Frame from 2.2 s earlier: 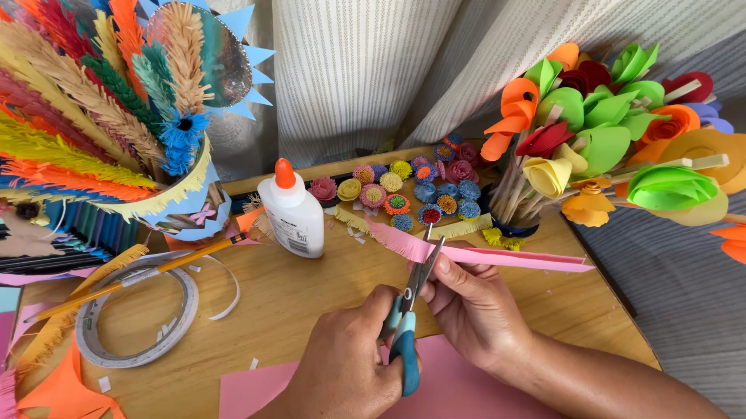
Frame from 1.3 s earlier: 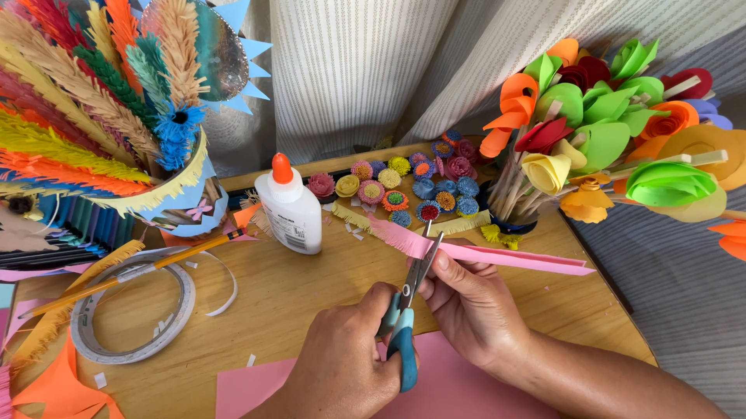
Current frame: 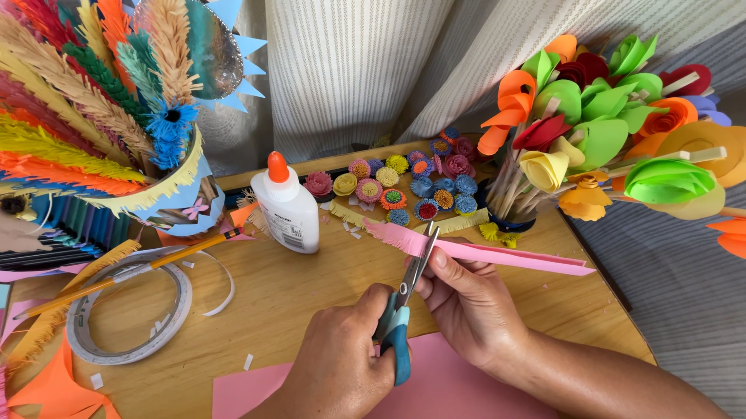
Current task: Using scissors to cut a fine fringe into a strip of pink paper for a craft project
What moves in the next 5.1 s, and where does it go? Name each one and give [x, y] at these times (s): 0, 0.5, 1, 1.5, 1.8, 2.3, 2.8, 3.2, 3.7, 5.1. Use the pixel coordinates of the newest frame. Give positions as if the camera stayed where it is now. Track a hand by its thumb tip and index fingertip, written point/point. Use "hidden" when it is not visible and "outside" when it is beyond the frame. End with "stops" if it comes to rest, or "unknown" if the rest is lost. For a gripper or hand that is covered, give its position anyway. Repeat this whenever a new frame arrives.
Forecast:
folded pink paper strip: [478, 253] [501, 251] [490, 254] [483, 255] [481, 256] [481, 256] [481, 256] [482, 257] [480, 257] [513, 260]
left hand: [378, 350]/[389, 323] [388, 355]/[393, 318] [396, 356]/[395, 317] [395, 353]/[398, 312] [391, 355]/[398, 313] [397, 354]/[395, 319] [395, 350]/[393, 320] [391, 348]/[394, 317] [390, 350]/[392, 319] [393, 358]/[395, 321]
right hand: [435, 255]/[431, 247] [449, 249]/[442, 242] [443, 256]/[438, 250] [439, 259]/[430, 256] [440, 259]/[432, 255] [439, 258]/[434, 252] [439, 257]/[433, 252] [438, 256]/[431, 251] [439, 256]/[434, 250] [449, 255]/[449, 250]

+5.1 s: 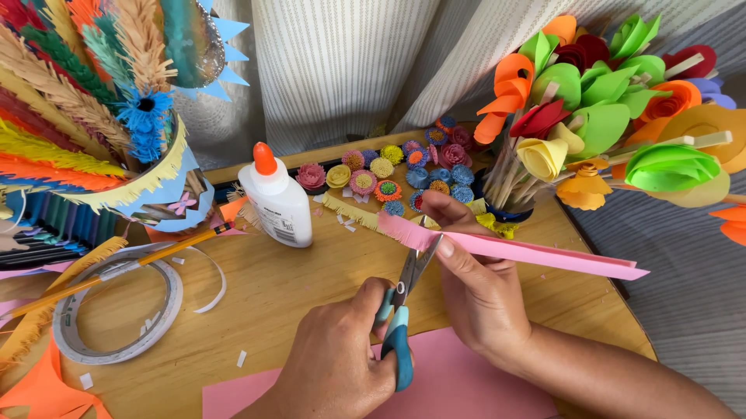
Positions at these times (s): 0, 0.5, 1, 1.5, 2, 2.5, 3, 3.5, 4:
teal-handled scissors: [400, 297] [402, 297] [397, 294] [394, 289] [392, 288] [393, 291] [389, 286] [393, 292] [393, 292]
folded pink paper strip: [508, 250] [479, 251] [486, 254] [495, 246] [522, 256] [546, 319] [550, 278] [545, 283] [537, 283]
left hand: [388, 351]/[390, 314] [393, 349]/[395, 314] [389, 344]/[392, 304] [396, 355]/[386, 326] [382, 355]/[383, 318] [380, 352]/[378, 322] [372, 343]/[376, 314] [382, 347]/[380, 320] [388, 349]/[386, 321]
right hand: [443, 246]/[443, 241] [436, 253]/[433, 241] [432, 256]/[431, 248] [427, 252]/[423, 241] [418, 262]/[417, 264] [429, 263]/[427, 258] [431, 242]/[438, 236] [431, 252]/[442, 239] [426, 255]/[439, 243]

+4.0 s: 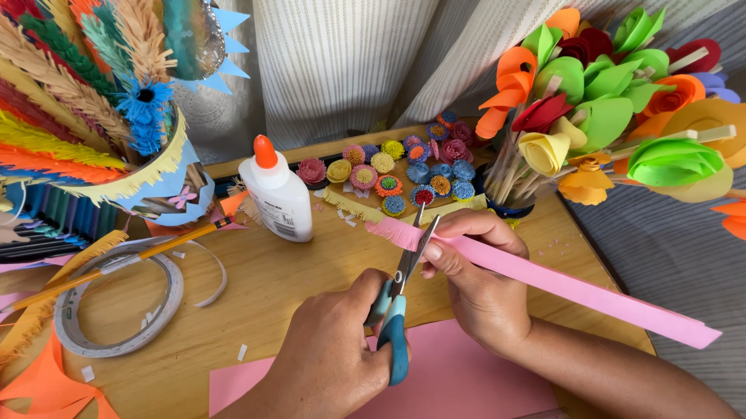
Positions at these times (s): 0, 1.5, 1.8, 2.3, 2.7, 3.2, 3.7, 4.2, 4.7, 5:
folded pink paper strip: [541, 277] [542, 277] [546, 278] [551, 281] [554, 285] [551, 286] stops
left hand: [391, 343]/[389, 316] [388, 348]/[388, 321] [371, 343]/[379, 316] [378, 340]/[381, 313] [376, 342]/[383, 312] [374, 343]/[385, 313] [382, 345]/[384, 317] [389, 349]/[387, 320] [389, 349]/[390, 317] [382, 346]/[384, 312]

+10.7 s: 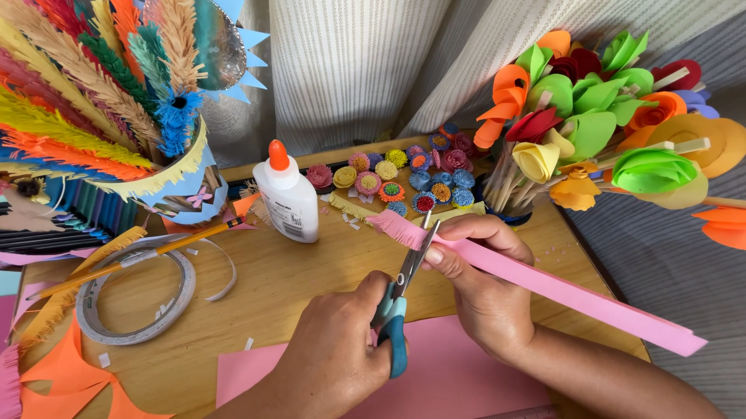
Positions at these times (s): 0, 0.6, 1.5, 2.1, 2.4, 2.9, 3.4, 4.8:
left hand: [381, 340]/[387, 312] [394, 346]/[390, 323] [393, 340]/[392, 316] [392, 344]/[391, 317] [379, 340]/[385, 314] [393, 344]/[393, 313] [400, 348]/[393, 321] [381, 339]/[386, 311]

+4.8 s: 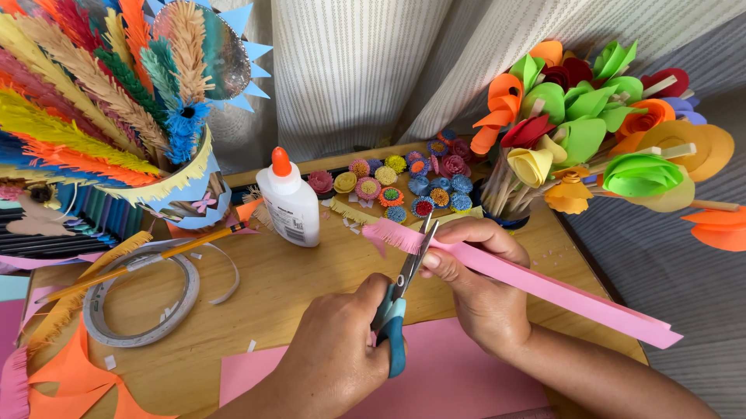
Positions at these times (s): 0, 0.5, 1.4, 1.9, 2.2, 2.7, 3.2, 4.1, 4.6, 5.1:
left hand: [382, 340]/[386, 313] [395, 350]/[389, 322] [394, 349]/[390, 321] [391, 345]/[389, 322] [389, 345]/[389, 317] [394, 349]/[390, 325] [389, 342]/[390, 316] [388, 343]/[389, 321] [395, 347]/[392, 321] [404, 355]/[394, 324]

